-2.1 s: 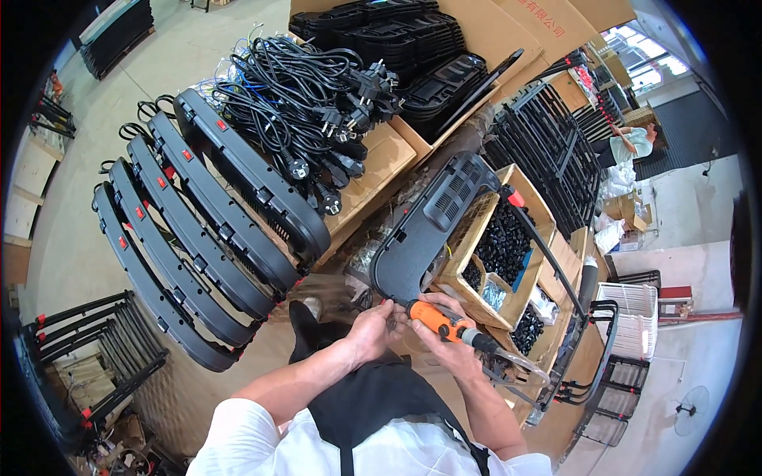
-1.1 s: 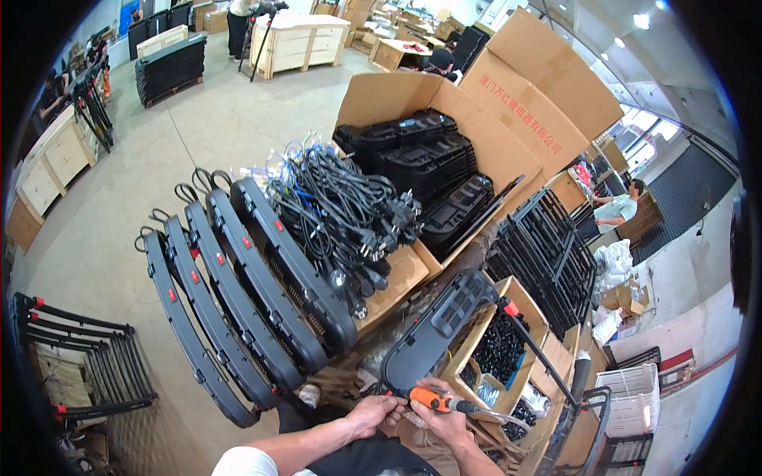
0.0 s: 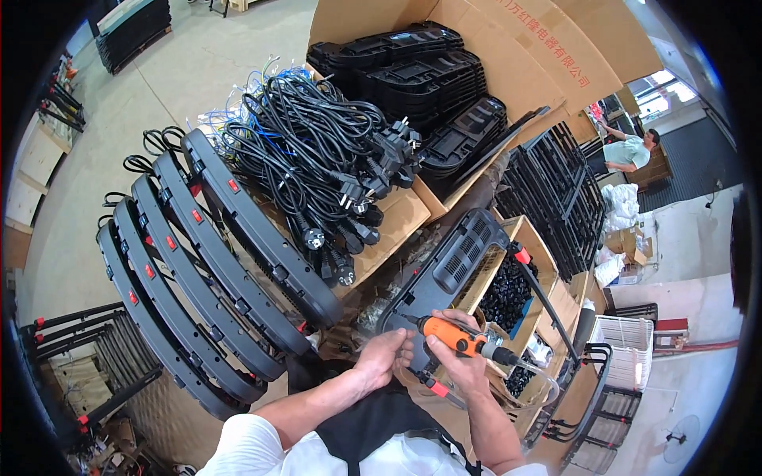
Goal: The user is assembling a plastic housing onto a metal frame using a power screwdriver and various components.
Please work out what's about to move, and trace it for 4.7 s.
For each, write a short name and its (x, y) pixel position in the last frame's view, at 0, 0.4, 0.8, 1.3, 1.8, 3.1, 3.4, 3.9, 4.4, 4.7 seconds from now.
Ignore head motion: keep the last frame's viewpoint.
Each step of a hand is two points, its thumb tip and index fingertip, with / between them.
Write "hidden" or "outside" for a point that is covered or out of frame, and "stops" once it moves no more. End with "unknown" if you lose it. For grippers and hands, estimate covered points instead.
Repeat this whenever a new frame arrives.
orange pneumatic screwdriver: (455, 337) (440, 331) (438, 326) (464, 339) (555, 321) (539, 236) (538, 235) (553, 241) (538, 219) (531, 213)
left hand: (401, 331)/(412, 334) (395, 329)/(407, 331) (388, 329)/(398, 331) (397, 313)/(404, 322) (483, 286)/(489, 293) (488, 268)/(491, 271) (488, 255)/(492, 260) (485, 233)/(492, 237) (494, 248)/(501, 252) (493, 253)/(498, 257)
right hand: (430, 340)/(445, 314) (415, 331)/(423, 312) (414, 329)/(422, 310) (440, 343)/(449, 315) (537, 322)/(549, 299) (528, 241)/(530, 230) (526, 240)/(528, 230) (539, 242)/(542, 225) (523, 221)/(529, 205) (516, 219)/(519, 207)

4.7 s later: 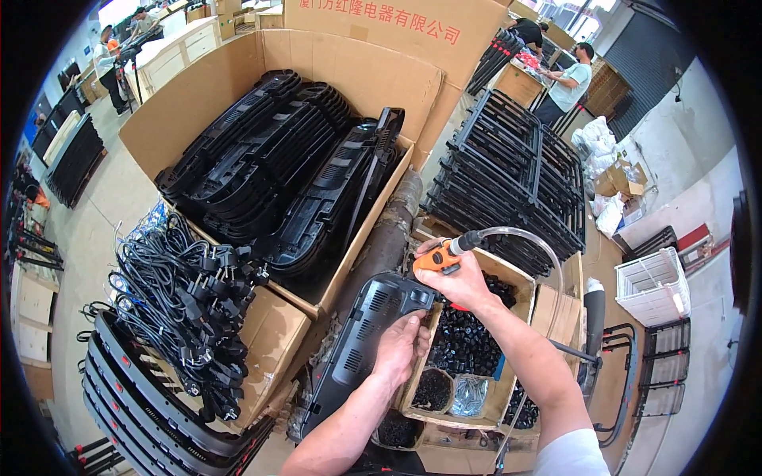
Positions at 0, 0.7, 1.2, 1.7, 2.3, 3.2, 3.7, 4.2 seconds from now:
orange pneumatic screwdriver: (442, 256) (437, 258) (436, 287) (395, 280) (390, 279) (545, 344) (537, 395) (497, 361)
left hand: (415, 318)/(425, 319) (396, 311)/(408, 315) (373, 297)/(384, 297) (373, 296)/(382, 293) (420, 367)/(431, 365) (401, 420)/(402, 424) (436, 350)/(434, 337) (434, 332)/(430, 324)
right hand: (421, 274)/(423, 254) (418, 275)/(418, 258) (411, 305)/(414, 269) (379, 295)/(381, 266) (370, 299)/(374, 277) (503, 354)/(511, 314) (518, 395)/(527, 377) (478, 361)/(483, 354)

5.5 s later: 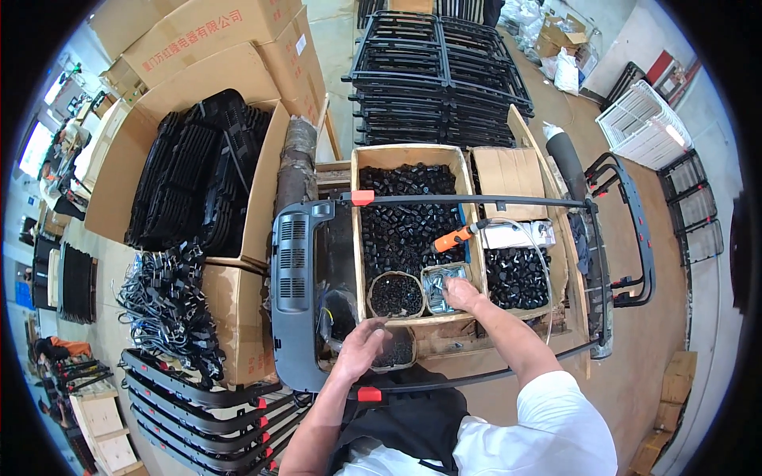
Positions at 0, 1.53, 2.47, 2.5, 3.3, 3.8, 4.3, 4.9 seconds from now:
left hand: (382, 332)/(383, 322) (309, 351)/(321, 346) (285, 367)/(292, 355) (284, 366)/(292, 354) (297, 321)/(311, 314) (302, 301)/(316, 299) (292, 285)/(315, 283) (344, 299)/(354, 299)
right hand: (444, 292)/(448, 289) (313, 358)/(310, 348) (288, 345)/(285, 336) (288, 345)/(284, 334) (302, 301)/(295, 294) (305, 294)/(304, 288) (290, 258)/(284, 245) (287, 255)/(276, 242)

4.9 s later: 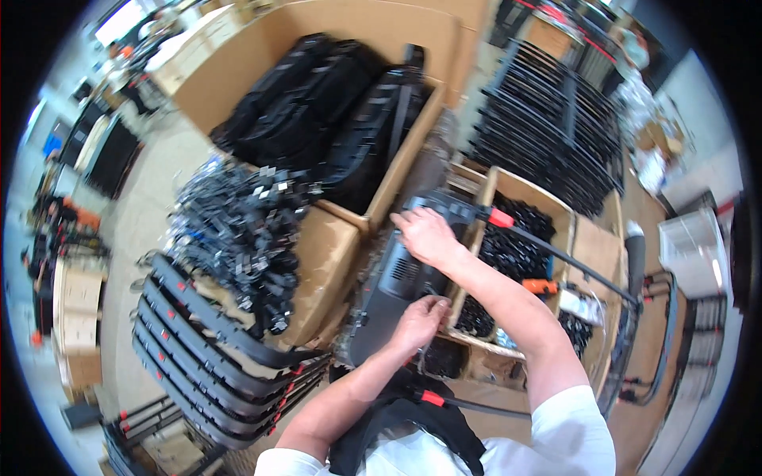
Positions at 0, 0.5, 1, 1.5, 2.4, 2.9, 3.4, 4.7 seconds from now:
orange pneumatic screwdriver: (539, 287) (539, 287) (539, 287) (533, 283) (553, 314) (530, 309) (512, 294) (429, 194)
left hand: (443, 301)/(447, 304) (472, 323)/(486, 322) (461, 316)/(467, 312) (475, 299)/(476, 303) (472, 288)/(478, 292) (457, 277)/(465, 279) (444, 271)/(456, 268) (416, 271)/(428, 271)
right hand: (406, 235)/(399, 218) (524, 314)/(526, 303) (529, 327)/(529, 319) (522, 279)/(525, 281) (531, 314)/(544, 293) (509, 308)/(526, 283) (491, 294)/(510, 268) (410, 207)/(416, 186)

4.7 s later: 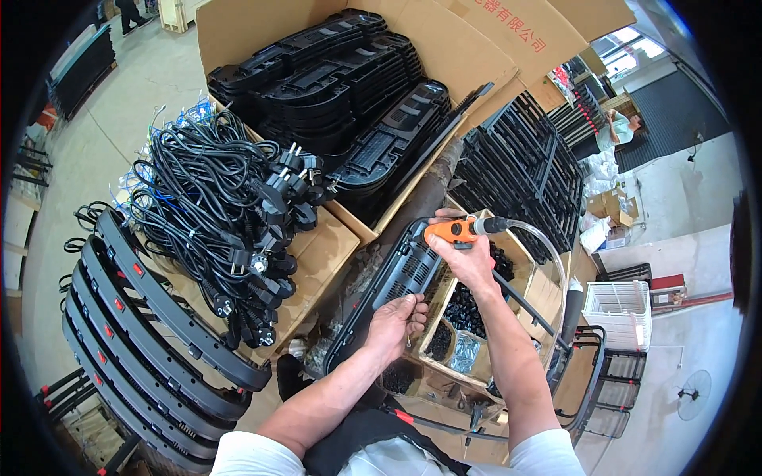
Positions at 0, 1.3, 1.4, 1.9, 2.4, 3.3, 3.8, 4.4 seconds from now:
orange pneumatic screwdriver: (455, 231) (480, 307) (479, 306) (471, 276) (457, 257) (460, 352) (455, 364) (423, 345)
left hand: (410, 297)/(421, 298) (396, 281)/(409, 282) (397, 281)/(410, 282) (409, 292)/(423, 292) (413, 317)/(423, 314) (373, 323)/(386, 321) (370, 337)/(382, 331) (372, 351)/(387, 352)
right hand: (433, 238)/(442, 218) (455, 311)/(470, 281) (455, 311)/(470, 280) (448, 278)/(464, 254) (432, 261)/(445, 239) (435, 360)/(450, 328) (429, 373)/(444, 340) (398, 353)/(413, 323)

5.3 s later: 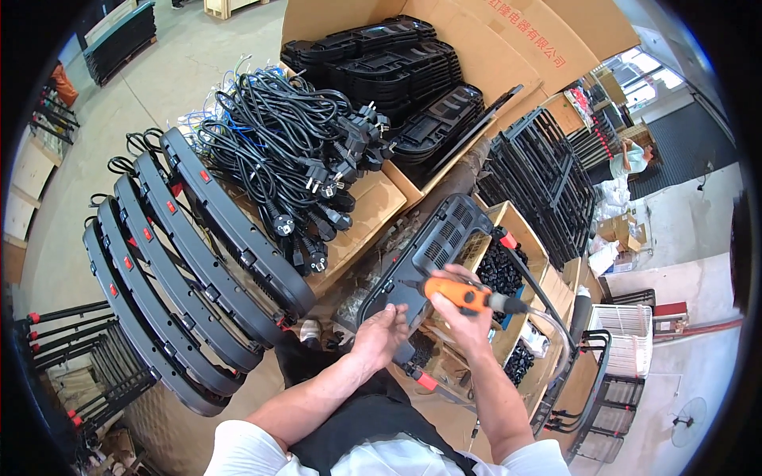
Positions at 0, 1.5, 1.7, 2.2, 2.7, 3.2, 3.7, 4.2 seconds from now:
orange pneumatic screwdriver: (461, 294) (431, 305) (427, 305) (544, 407) (459, 420) (449, 371) stops
metal frame with black plastic housing: (417, 264) (417, 264) (417, 264) (417, 264) (404, 252) (385, 252) (402, 255) (385, 216)
left hand: (390, 303)/(404, 308) (398, 306)/(411, 304) (412, 315)/(423, 312) (453, 301)/(461, 309) (446, 385)/(427, 376) (439, 378)/(413, 377) (421, 377)/(408, 378) (371, 425)/(379, 420)
right hand: (435, 296)/(449, 269) (408, 311)/(415, 290) (403, 309)/(412, 285) (524, 412)/(543, 394) (452, 417)/(447, 414) (445, 414)/(436, 418) (523, 258)/(520, 271) (654, 305)/(643, 308)

